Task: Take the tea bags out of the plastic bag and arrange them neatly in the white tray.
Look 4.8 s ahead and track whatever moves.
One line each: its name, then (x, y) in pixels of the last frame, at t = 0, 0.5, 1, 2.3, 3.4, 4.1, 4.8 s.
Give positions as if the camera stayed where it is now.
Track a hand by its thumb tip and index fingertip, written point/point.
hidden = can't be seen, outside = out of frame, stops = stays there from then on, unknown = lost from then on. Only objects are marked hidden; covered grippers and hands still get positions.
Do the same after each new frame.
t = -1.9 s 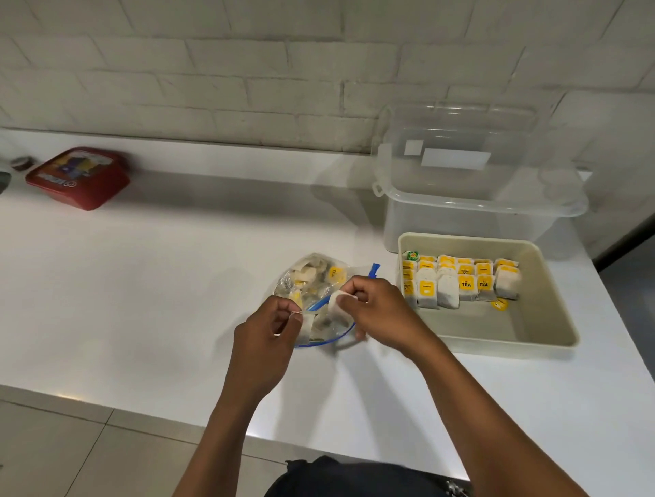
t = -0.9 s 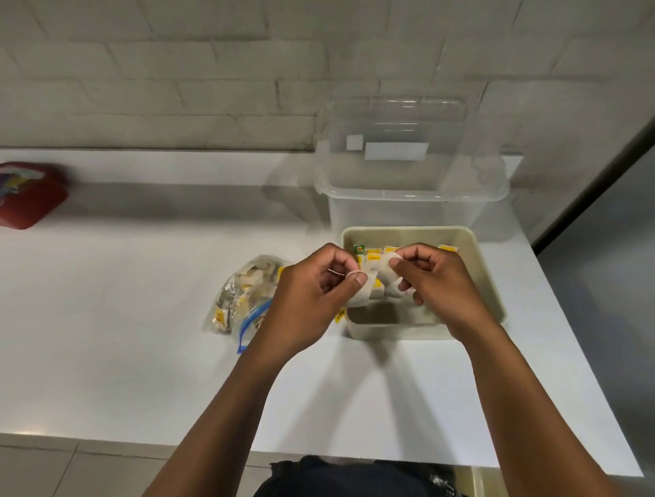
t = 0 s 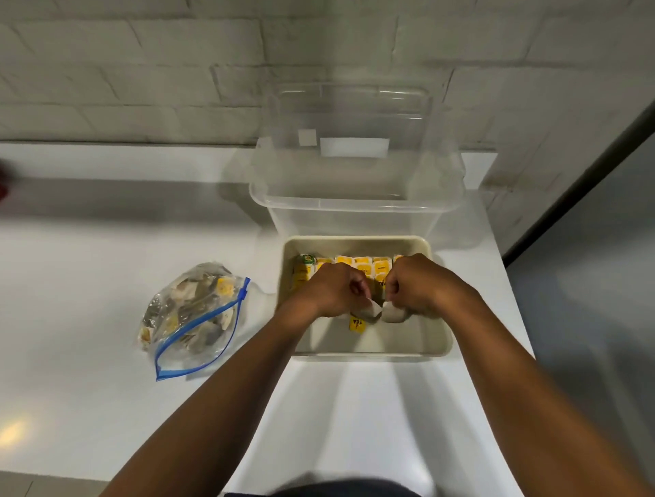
white tea bag with dangling yellow tag: (368, 309) (365, 295) stops
white tea bag: (394, 312) (389, 297) (388, 297) (382, 299) (388, 299) stops
left hand: (369, 304)/(371, 299) (359, 273)/(358, 274) (356, 275)/(353, 273) (342, 285)/(340, 277) (307, 306)/(306, 301) (306, 314)/(306, 309) (267, 332)/(275, 330)
right hand: (396, 296)/(391, 301) (392, 276)/(390, 281) (397, 275)/(394, 278) (393, 287)/(387, 288) (392, 288)/(390, 287) (395, 284)/(389, 287) (276, 331)/(275, 333)

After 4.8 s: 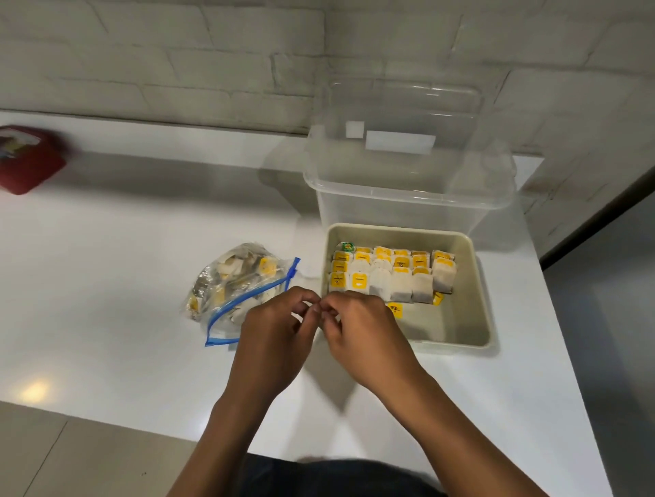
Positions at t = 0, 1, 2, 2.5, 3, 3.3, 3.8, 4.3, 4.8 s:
clear plastic bag with blue zipper: (237, 289) (224, 277) (230, 289) stops
white tea bag: hidden hidden (250, 295) (252, 299) (355, 271) (425, 272) (443, 293) stops
white tea bag: hidden hidden (241, 299) (228, 287) (278, 286) (313, 287) (360, 302) (362, 305) (358, 307)
left hand: (315, 308)/(323, 306) (210, 315)/(229, 289) (226, 296)/(227, 297) (242, 280)/(240, 278) (281, 267)/(287, 267) (319, 285)/(324, 268) (359, 296)/(363, 286) (360, 304)/(362, 302) (355, 307)/(359, 304)
right hand: (323, 307)/(321, 310) (258, 298)/(251, 296) (261, 289)/(256, 289) (252, 297)/(253, 295) (360, 264)/(350, 248) (431, 264)/(424, 264) (447, 272)/(444, 276) (446, 282)/(445, 270) (454, 278)/(456, 265)

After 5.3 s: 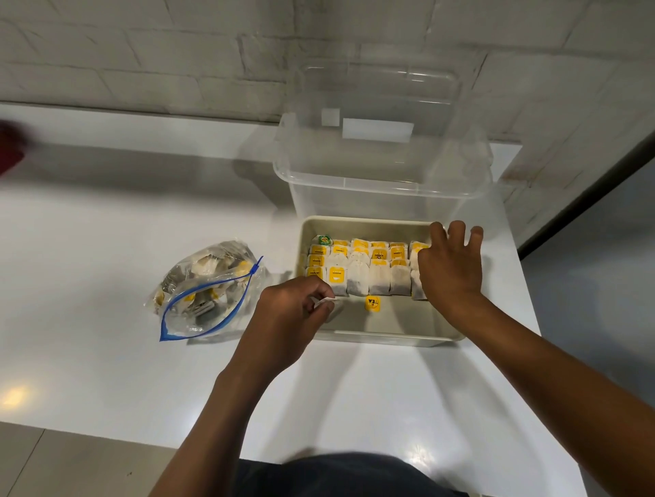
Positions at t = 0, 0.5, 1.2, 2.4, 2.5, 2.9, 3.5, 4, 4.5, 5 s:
clear plastic bag with blue zipper: (205, 290) (205, 290) (205, 290) (205, 290) (205, 290) (205, 290) (205, 290) (205, 290) (206, 280) (200, 277)
white tea bag: (418, 286) (422, 278) (423, 270) (422, 277) stops
white tea bag: (330, 302) (330, 303) (327, 301) (331, 298) (324, 302) (317, 292) (314, 289) stops
left hand: (328, 304)/(331, 301) (330, 306)/(332, 304) (326, 303)/(329, 299) (309, 295)/(316, 288) (299, 299)/(306, 291) (285, 302)/(290, 297) (285, 304)/(290, 300) (277, 301)/(283, 303) (196, 323)/(212, 295) (185, 326)/(191, 286)
right hand: (427, 275)/(433, 261) (402, 309)/(407, 313) (396, 296)/(405, 308) (332, 293)/(335, 291) (325, 298)/(327, 298) (321, 288)/(316, 288) (319, 278)/(329, 277) (284, 263)/(292, 271) (215, 316)/(199, 309) (212, 303)/(208, 292)

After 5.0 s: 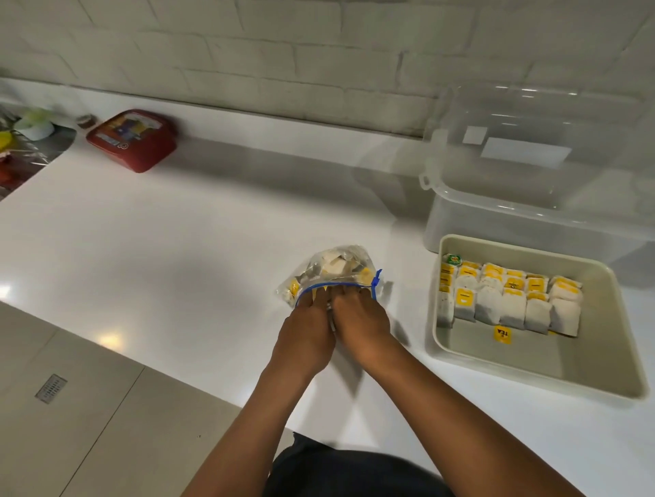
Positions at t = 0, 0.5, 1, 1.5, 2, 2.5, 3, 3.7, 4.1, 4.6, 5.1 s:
white tea bag: hidden hidden (334, 300) (334, 314) (313, 314) (311, 313) (343, 313) (472, 302) (459, 312) (455, 321) (457, 321)
white tea bag with yellow tag on front: hidden hidden hidden hidden hidden (324, 293) (369, 306) (501, 303) (494, 325) (495, 339) (486, 319)
white tea bag: hidden hidden hidden hidden hidden hidden hidden (511, 320) (511, 335) (519, 349) (510, 331)
left hand: (322, 322)/(326, 285) (321, 320)/(329, 298) (332, 306)/(335, 290) (324, 316)/(323, 309) (312, 318)/(314, 322) (308, 311)/(310, 325) (343, 308)/(347, 312) (479, 291)/(481, 288) (464, 292)/(464, 292) (466, 290)/(464, 289) (465, 287)/(466, 283)
right hand: (343, 304)/(337, 293) (345, 311)/(335, 312) (333, 305)/(334, 290) (344, 312)/(341, 292) (338, 300)/(331, 303) (340, 300)/(339, 309) (382, 309)/(389, 308) (515, 301)/(513, 311) (510, 319)/(511, 327) (514, 328)/(513, 335) (510, 307)/(516, 313)

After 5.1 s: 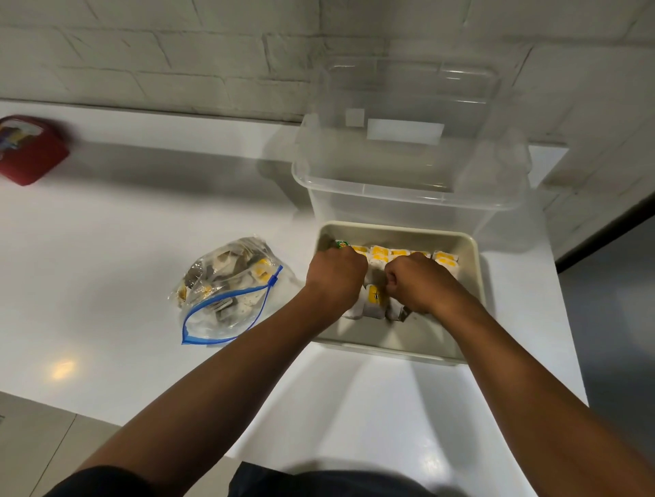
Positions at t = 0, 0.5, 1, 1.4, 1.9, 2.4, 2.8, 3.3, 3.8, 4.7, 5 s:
clear plastic bag with blue zipper: (227, 290) (227, 290) (227, 290) (227, 290) (227, 290) (229, 279) (226, 270) (218, 262) (211, 258) (206, 261) (202, 260)
white tea bag: (397, 309) (419, 316) (400, 306) (400, 302) stops
left hand: (348, 273)/(351, 268) (357, 279)/(359, 269) (361, 273)/(359, 270) (358, 275)/(359, 275) (312, 298)/(316, 298) (211, 321)/(225, 294) (198, 325)/(203, 283) (189, 307)/(186, 267) (181, 299)/(181, 258) (173, 306)/(181, 267) (168, 308)/(177, 281)
right hand: (392, 287)/(395, 292) (417, 305)/(409, 310) (403, 287)/(398, 290) (388, 280)/(387, 280) (326, 292)/(317, 293) (229, 323)/(218, 316) (211, 311)/(216, 306) (202, 278)/(205, 286) (192, 267)/(198, 277) (193, 289)/(195, 290) (178, 293)/(176, 286)

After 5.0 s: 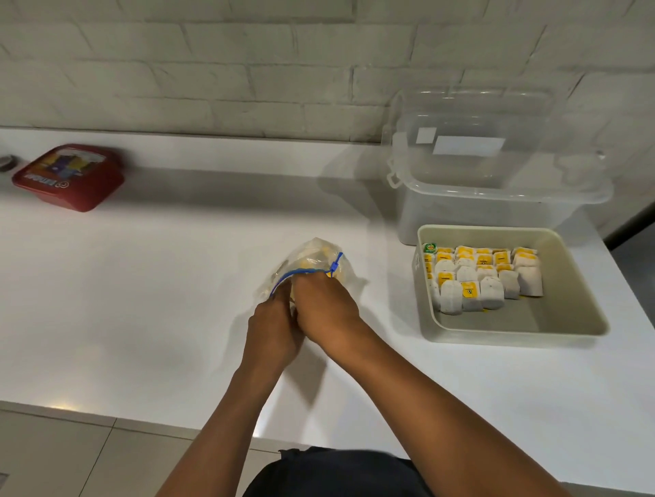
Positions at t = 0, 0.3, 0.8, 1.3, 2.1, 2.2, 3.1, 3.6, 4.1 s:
clear plastic bag with blue zipper: (310, 268) (314, 281) (314, 281) (314, 281) (314, 281) (314, 281) (314, 281) (314, 281) (312, 273)
white tea bag: hidden (314, 290) (319, 299) (352, 293) (537, 288) (543, 303) (530, 296) stops
left hand: (296, 314)/(295, 288) (303, 302)/(315, 288) (302, 295)/(307, 291) (347, 292)/(347, 285) (483, 294)/(492, 285) (486, 297)/(494, 288) (479, 301)/(487, 292) (407, 299)/(416, 296) (309, 320)/(321, 305)
right hand: (307, 298)/(299, 292) (320, 293)/(316, 291) (323, 304)/(321, 296) (350, 293)/(350, 290) (546, 284)/(539, 284) (554, 294)/(545, 291) (536, 280)/(537, 279) (462, 275)/(470, 285) (328, 303)/(314, 305)

